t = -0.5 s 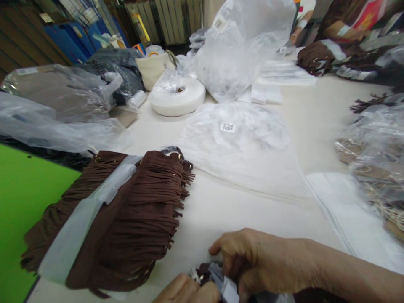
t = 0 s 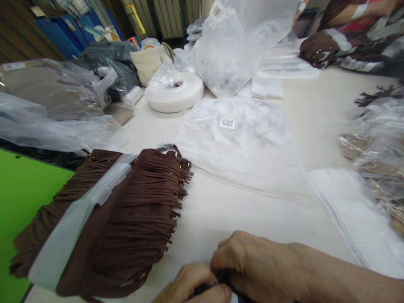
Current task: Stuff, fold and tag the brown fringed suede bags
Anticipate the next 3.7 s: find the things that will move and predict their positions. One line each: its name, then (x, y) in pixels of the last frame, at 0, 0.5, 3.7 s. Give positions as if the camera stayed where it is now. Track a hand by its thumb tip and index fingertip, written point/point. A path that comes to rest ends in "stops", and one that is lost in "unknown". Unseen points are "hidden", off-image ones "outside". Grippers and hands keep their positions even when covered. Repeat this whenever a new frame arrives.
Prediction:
brown fringed suede bag with paper tag: (243, 298) (259, 300) outside
right hand: (236, 280)/(222, 289) (228, 281)/(223, 290) outside/(308, 298)

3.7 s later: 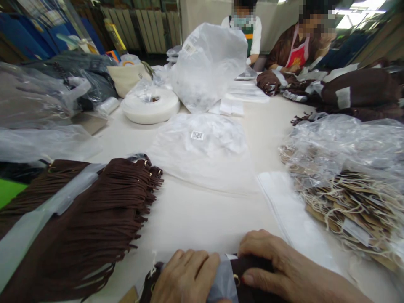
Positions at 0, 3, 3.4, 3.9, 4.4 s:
brown fringed suede bag with paper tag: (224, 279) (233, 289) outside outside outside
right hand: (243, 273)/(243, 267) outside/(261, 302) outside/(244, 293) outside outside

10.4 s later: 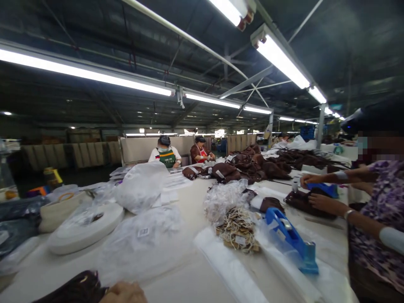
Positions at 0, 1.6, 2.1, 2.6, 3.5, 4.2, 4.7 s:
brown fringed suede bag with paper tag: hidden hidden (132, 195) (193, 196) (190, 179) stops
brown fringed suede bag with white wrap: (73, 290) hidden hidden hidden (191, 188) stops

